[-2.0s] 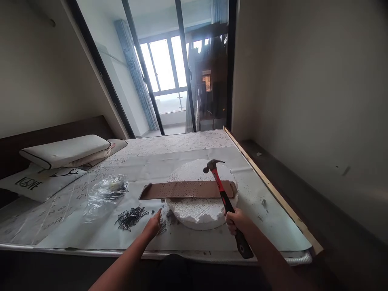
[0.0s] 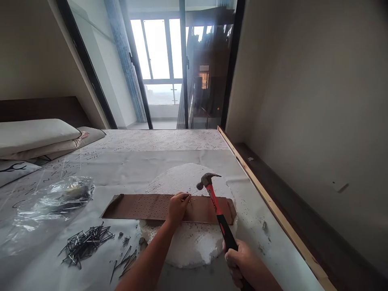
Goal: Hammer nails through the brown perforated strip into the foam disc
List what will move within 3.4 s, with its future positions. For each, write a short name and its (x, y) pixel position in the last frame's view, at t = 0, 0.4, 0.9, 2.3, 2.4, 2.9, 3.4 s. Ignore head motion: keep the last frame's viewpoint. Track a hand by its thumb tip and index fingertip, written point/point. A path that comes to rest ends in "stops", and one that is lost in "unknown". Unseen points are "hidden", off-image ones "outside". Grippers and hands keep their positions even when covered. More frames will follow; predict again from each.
red and black claw hammer: (222, 224) (224, 224) (233, 225) (230, 227) (230, 227) (224, 232) (228, 228)
thin metal nail: (190, 199) (190, 199) (198, 197) stops
left hand: (191, 196)/(193, 197) (192, 198)/(194, 200) (199, 195)/(202, 197) (199, 195)/(202, 198) (199, 195)/(201, 199) stops
right hand: (226, 257)/(225, 250) (228, 257)/(227, 253) (236, 256)/(235, 254) (238, 266)/(235, 265) (237, 268)/(234, 266) stops

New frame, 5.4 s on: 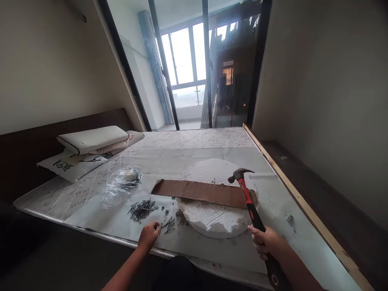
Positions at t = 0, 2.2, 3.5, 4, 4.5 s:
red and black claw hammer: (255, 217) (256, 206) (242, 206) (246, 204) (242, 208)
thin metal nail: (160, 226) (223, 182) (221, 185) stops
left hand: (159, 226)/(161, 227) (224, 179)/(225, 181) (223, 182)/(224, 186) stops
right hand: (246, 226)/(255, 231) (250, 219)/(257, 225) (246, 227)/(248, 230) stops

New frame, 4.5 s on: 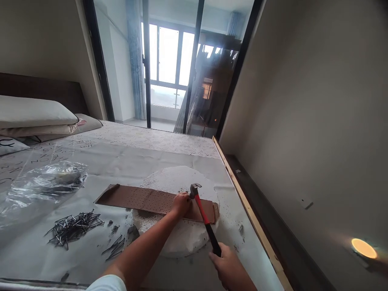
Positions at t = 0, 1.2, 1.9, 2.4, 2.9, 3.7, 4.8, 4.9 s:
red and black claw hammer: (209, 228) (218, 237) (219, 239) (220, 236) (224, 231) (220, 226) (214, 226) (212, 229)
thin metal nail: hidden hidden hidden (149, 224) (195, 197) (195, 197) (194, 198) (194, 201)
left hand: (190, 198)/(192, 203) (124, 251)/(127, 252) (111, 246)/(118, 239) (145, 225)/(150, 226) (197, 197)/(194, 199) (197, 195)/(196, 197) (196, 196)/(196, 200) (195, 197)/(196, 201)
right hand: (210, 253)/(211, 257) (212, 254)/(214, 252) (214, 255)/(216, 252) (215, 252)/(216, 248) (220, 252)/(221, 248) (218, 254)/(220, 253) (217, 258)/(218, 259) (216, 260)/(218, 262)

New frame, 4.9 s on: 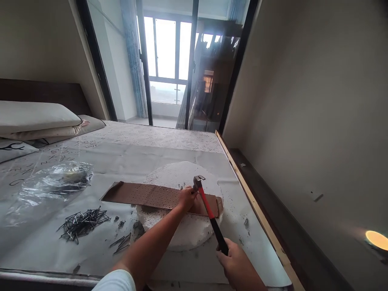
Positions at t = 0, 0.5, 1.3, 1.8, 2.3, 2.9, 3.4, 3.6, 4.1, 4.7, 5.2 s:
red and black claw hammer: (214, 222) (223, 216) (218, 217) (212, 223) (224, 229) (224, 232) (230, 226) (231, 226) (231, 221) (226, 220) (224, 219)
thin metal nail: hidden hidden hidden hidden hidden hidden (142, 218) (178, 200) (200, 191) stops
left hand: (197, 191)/(198, 195) (198, 192)/(199, 195) (196, 193)/(198, 196) (186, 183)/(189, 181) (133, 248)/(135, 251) (116, 246)/(119, 247) (142, 219)/(143, 221) (179, 200)/(176, 208) (201, 187)/(199, 192) stops
right hand: (218, 253)/(220, 255) (221, 246)/(220, 247) (222, 250)/(221, 249) (219, 251)/(217, 249) (217, 249)/(219, 249) (218, 250)/(220, 247) (225, 245)/(226, 240) (226, 245)/(227, 240) (228, 243)/(228, 240) (224, 243)/(224, 240) (224, 246)/(225, 248)

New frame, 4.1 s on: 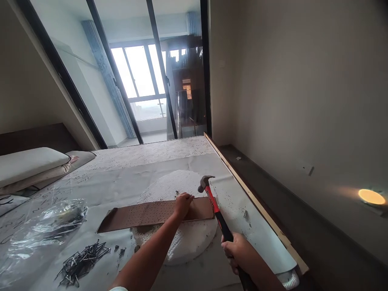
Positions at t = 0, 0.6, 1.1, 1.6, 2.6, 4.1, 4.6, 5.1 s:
red and black claw hammer: (222, 222) (218, 222) (215, 222) (211, 223) (211, 225) (209, 228) (215, 235) (215, 239)
left hand: (193, 195)/(193, 201) (193, 196)/(193, 200) (194, 198)/(194, 203) (194, 199)/(194, 205) (192, 202)/(193, 206) (180, 195)/(183, 195) (127, 279)/(130, 280) (122, 280)/(126, 283)
right hand: (222, 246)/(223, 242) (218, 247)/(219, 243) (219, 249)/(220, 251) (220, 254)/(220, 256) (222, 254)/(220, 255) (219, 256)/(216, 255) (212, 256)/(213, 249) (209, 259)/(212, 252)

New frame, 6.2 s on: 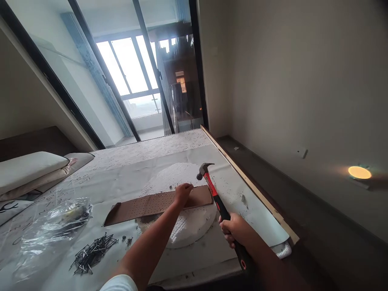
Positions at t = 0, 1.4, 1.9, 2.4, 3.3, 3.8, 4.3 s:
red and black claw hammer: (222, 209) (212, 208) (213, 205) (211, 210) (214, 213) (217, 218) hidden
left hand: (193, 185)/(193, 188) (195, 189)/(196, 194) (195, 190)/(196, 194) (194, 192)/(196, 195) (177, 223)/(179, 226) (130, 267)/(134, 265) (129, 262)/(135, 260)
right hand: (221, 227)/(220, 221) (219, 229)/(219, 233) (218, 230)/(218, 232) (219, 233)/(218, 235) (214, 232)/(216, 232) (212, 234)/(216, 231) unknown

